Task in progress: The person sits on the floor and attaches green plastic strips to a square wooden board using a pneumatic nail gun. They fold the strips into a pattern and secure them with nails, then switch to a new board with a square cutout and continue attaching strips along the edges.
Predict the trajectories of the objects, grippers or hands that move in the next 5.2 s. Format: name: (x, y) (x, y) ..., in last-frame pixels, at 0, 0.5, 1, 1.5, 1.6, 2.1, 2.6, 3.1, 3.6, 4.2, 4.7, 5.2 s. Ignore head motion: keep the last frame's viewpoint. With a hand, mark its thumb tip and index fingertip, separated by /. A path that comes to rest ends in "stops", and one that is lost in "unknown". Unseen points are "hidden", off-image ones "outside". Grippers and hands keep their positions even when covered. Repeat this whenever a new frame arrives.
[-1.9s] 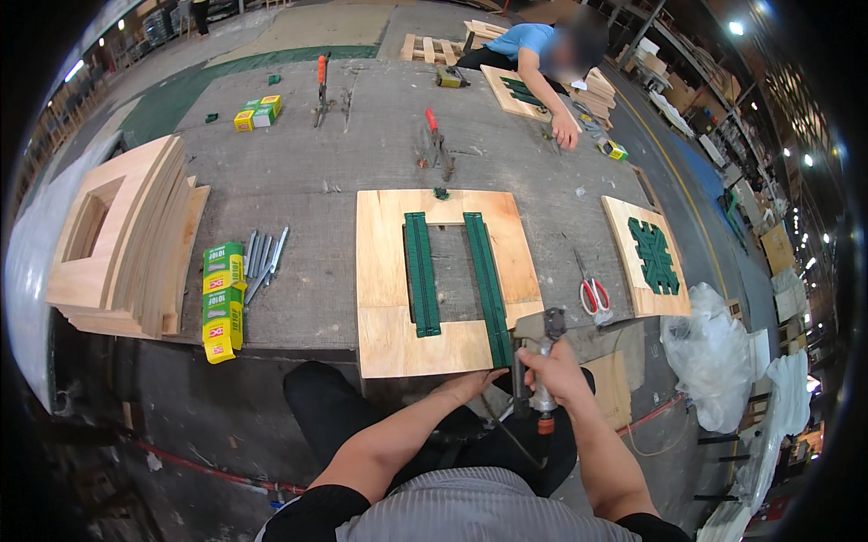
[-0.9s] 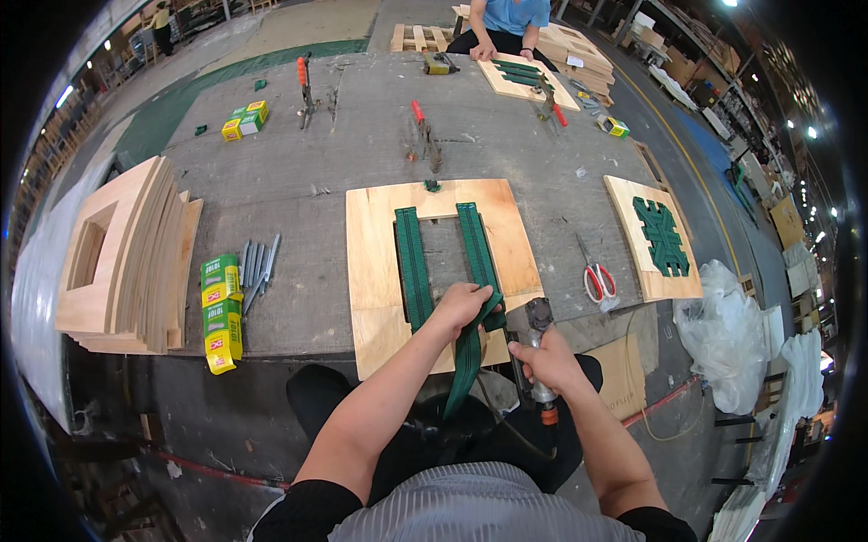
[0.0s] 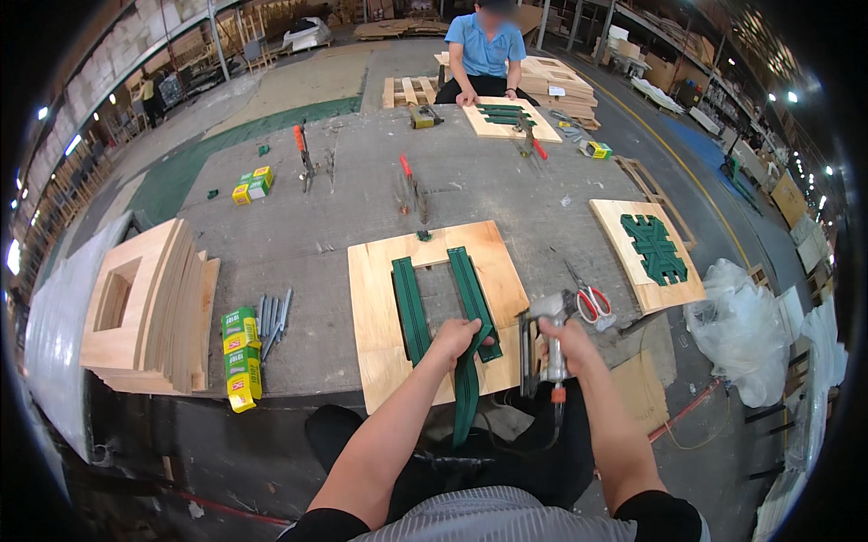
pneumatic nail gun: (545, 339) (554, 299) stops
red and white scissors: (587, 295) (587, 295) (598, 301) (544, 356) (538, 357) (527, 361) (584, 311) (600, 302) stops
long green strap: (467, 374) (463, 376) (463, 383) (470, 381) (470, 382) (469, 386) (450, 385) (475, 362) (469, 394) (462, 395) (469, 375) (459, 342)
left hand: (480, 319)/(487, 330) (478, 320)/(482, 332) (478, 324)/(484, 337) (483, 323)/(489, 334) (481, 325)/(488, 336) (481, 332)/(488, 341) (440, 355)/(444, 346) (473, 377)/(475, 367) (460, 382)/(462, 373) (460, 391)/(459, 385) (462, 365)/(459, 357) (442, 316)/(433, 295)
right hand: (538, 320)/(539, 326) (551, 286)/(559, 294) (599, 311)/(604, 288) (550, 371)/(553, 346) (544, 370)/(545, 346) (532, 370)/(529, 351) (578, 316)/(589, 299) (520, 332)/(513, 334) (476, 382)/(477, 378) (475, 388)/(475, 381) (480, 360)/(479, 353) (443, 267)/(444, 266)

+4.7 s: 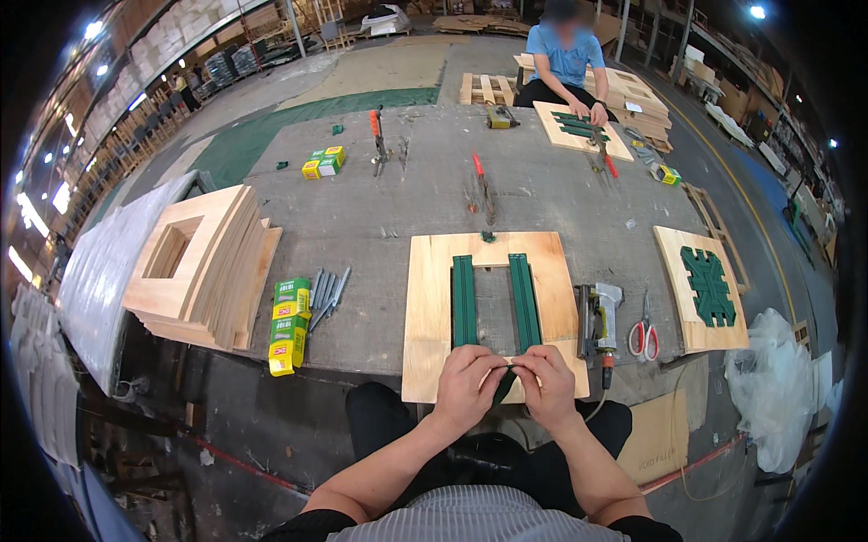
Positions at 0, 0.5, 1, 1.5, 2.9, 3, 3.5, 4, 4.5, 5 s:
pneumatic nail gun: (599, 318) (599, 318) (599, 318) (599, 318) (540, 280) (529, 277) (517, 272) stops
long green strap: (506, 381) (502, 346) (497, 337) (499, 335) (503, 339) stops
left hand: (501, 369)/(500, 362) (490, 319)/(485, 297) (498, 287)/(490, 264) (500, 286)/(492, 262) (502, 287)/(494, 265) (502, 287)/(495, 265) (499, 282)/(493, 261) (496, 285)/(493, 262) (497, 286)/(494, 275) (495, 290)/(494, 278)
right hand: (520, 367)/(520, 361) (499, 271)/(500, 269) (494, 260)/(497, 259) (506, 245)/(507, 248) (526, 263)/(532, 265) (511, 260)/(516, 260) (499, 259)/(505, 256) (495, 261)/(501, 256) (491, 262)/(497, 257) (495, 268)/(501, 261)

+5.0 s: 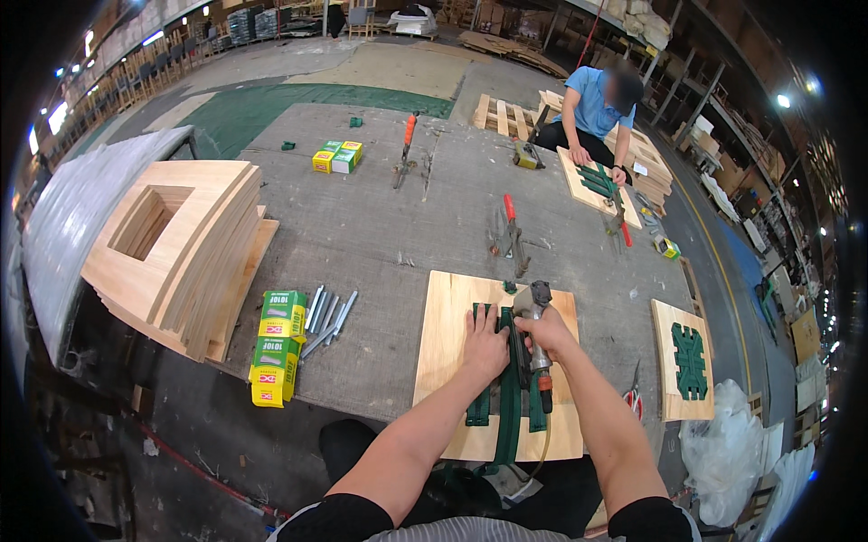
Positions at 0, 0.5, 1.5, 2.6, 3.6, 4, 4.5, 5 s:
pneumatic nail gun: (533, 333) (539, 331) (615, 383) stops
long green strap: (510, 389) (510, 389) (485, 387) (505, 382) (509, 388) (509, 387) (509, 387) (503, 381)
left hand: (507, 342)/(507, 329) (506, 341)/(506, 327) (508, 316)/(485, 312) (479, 457)/(479, 449) (479, 453)/(515, 434) (479, 453)/(515, 436) (481, 454)/(516, 439) (481, 466)/(512, 449)
right hand: (515, 322)/(521, 316) (522, 317)/(527, 312) (616, 393)/(625, 383) (501, 428)/(490, 441) (494, 469)/(485, 479) (495, 473)/(486, 484) (494, 475)/(487, 486) (487, 470)/(481, 479)

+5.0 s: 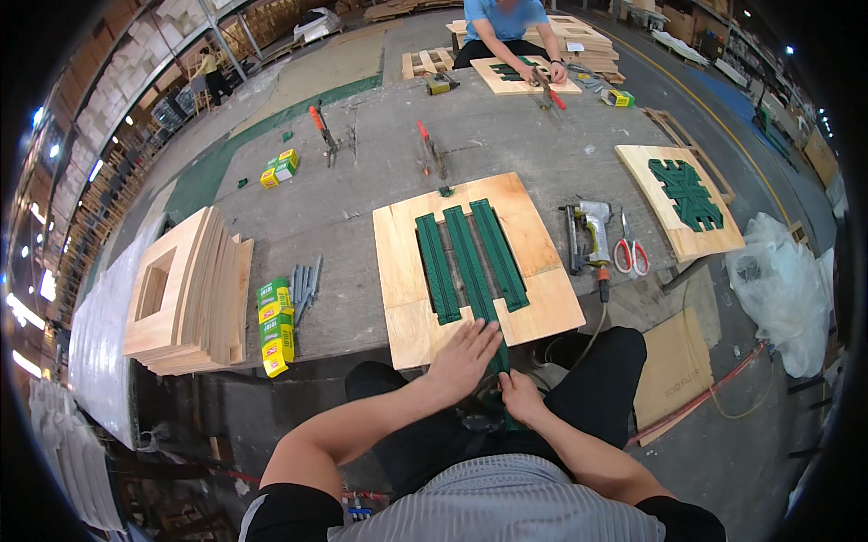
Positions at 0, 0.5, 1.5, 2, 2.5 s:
pneumatic nail gun: (589, 234) (589, 234) (595, 241) (592, 253) (513, 330)
left hand: (483, 366)/(504, 338) (504, 358)/(496, 352) (505, 350)/(497, 333) (502, 342)/(500, 331) (483, 332)/(498, 318)
right hand: (500, 372)/(501, 385) (499, 365)/(498, 369) (598, 246)/(614, 242) (595, 227)/(601, 232) (507, 325)/(513, 319)

